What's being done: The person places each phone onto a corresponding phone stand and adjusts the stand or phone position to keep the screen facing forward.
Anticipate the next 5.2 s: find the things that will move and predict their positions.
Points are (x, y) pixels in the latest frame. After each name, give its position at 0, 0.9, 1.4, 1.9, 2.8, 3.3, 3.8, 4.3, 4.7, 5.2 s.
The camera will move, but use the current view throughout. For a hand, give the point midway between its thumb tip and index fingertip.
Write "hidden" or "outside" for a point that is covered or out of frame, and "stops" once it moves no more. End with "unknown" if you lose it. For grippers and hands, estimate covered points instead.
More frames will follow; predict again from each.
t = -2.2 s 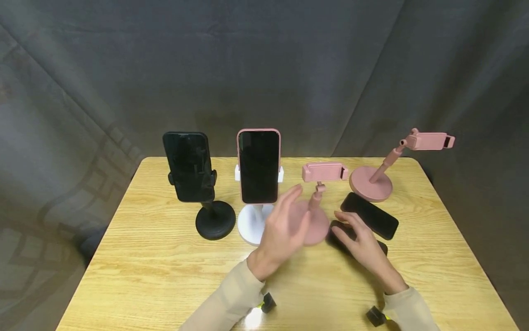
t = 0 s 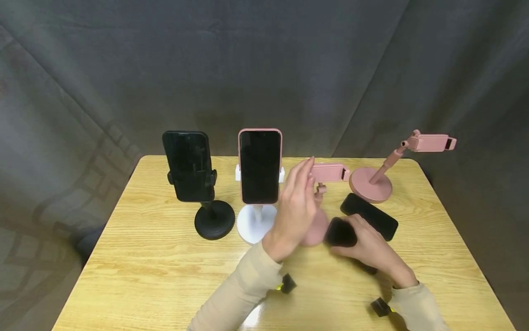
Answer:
black smartphone: (352, 243) (339, 231) (339, 219) (341, 213) (339, 215) (337, 219) (339, 221) (341, 221) (349, 212) (351, 214)
left hand: (318, 167) (317, 169) (317, 169) (317, 169) (321, 224) (331, 235) (333, 236) (335, 237) (331, 225) (318, 191)
right hand: (341, 237) (341, 222) (344, 211) (349, 201) (349, 207) (348, 213) (347, 214) (346, 213) (355, 204) (357, 202)

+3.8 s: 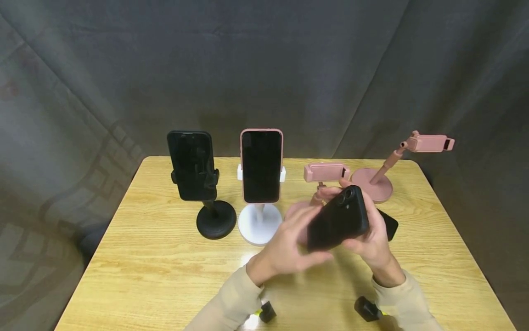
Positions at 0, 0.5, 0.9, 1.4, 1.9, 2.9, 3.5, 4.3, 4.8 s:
black smartphone: (338, 219) (340, 219) (348, 210) (350, 210) (350, 203) (336, 180) (338, 175) (334, 172) (332, 171)
left hand: (333, 234) (335, 235) (331, 223) (318, 190) (320, 173) stops
right hand: (346, 212) (345, 210) (354, 201) (356, 200) (357, 191) (335, 164) (337, 157) (337, 149) (332, 146)

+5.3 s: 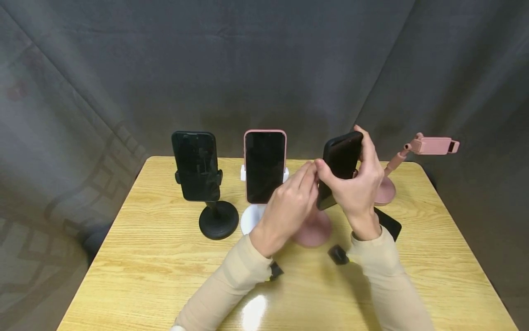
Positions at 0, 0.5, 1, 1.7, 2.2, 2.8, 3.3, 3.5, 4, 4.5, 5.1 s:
left hand: (320, 174) (318, 175) (320, 175) (322, 173) (323, 174) (322, 172) (322, 171) (320, 171) (315, 185) (311, 203) (309, 233)
right hand: (342, 143) (344, 139) (343, 139) (341, 138) (340, 138) (341, 138) (344, 138) (343, 139) (343, 140) (342, 151) (347, 179)

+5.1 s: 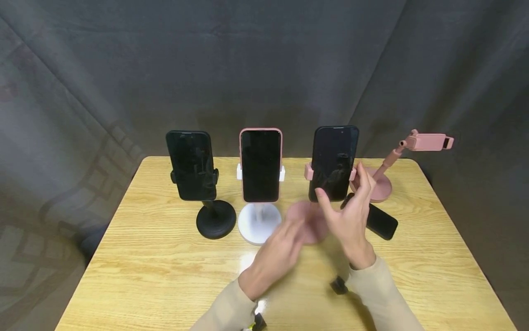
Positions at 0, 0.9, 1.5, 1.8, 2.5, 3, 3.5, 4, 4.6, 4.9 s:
black smartphone: (375, 219) (375, 219) (375, 219) (371, 215) (370, 219) (374, 230) (374, 242) (365, 255) (361, 265) (361, 265)
left hand: (306, 230) (300, 242) (296, 247) (297, 251) (299, 257) (303, 258) (310, 257) (317, 257) stops
right hand: (343, 176) (337, 213) (345, 215) (354, 215) (355, 223) (360, 235) (359, 252) (350, 270) (351, 240) (364, 212)

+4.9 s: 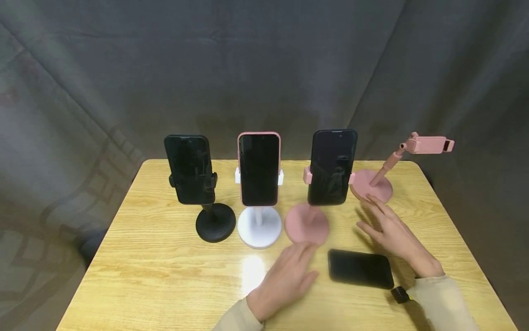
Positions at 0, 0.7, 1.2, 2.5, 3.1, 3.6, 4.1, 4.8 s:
pink phone stand: (388, 165) (388, 164) (384, 170) (374, 192) (373, 197) stops
left hand: (321, 260) (327, 262) (331, 257) (349, 246) stops
right hand: (364, 215) (370, 205) (364, 211) (351, 237) (347, 240) (371, 218) (424, 189) (415, 191)

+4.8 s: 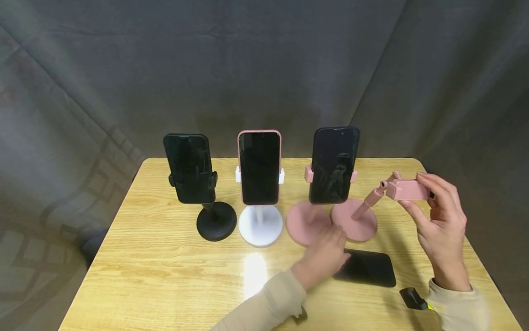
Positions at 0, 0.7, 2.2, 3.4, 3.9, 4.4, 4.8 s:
left hand: (352, 246) (358, 247) (349, 261) (316, 272) (305, 271) stops
right hand: (418, 189) (418, 185) (389, 229) (335, 254) (336, 259) (336, 266) (334, 268)

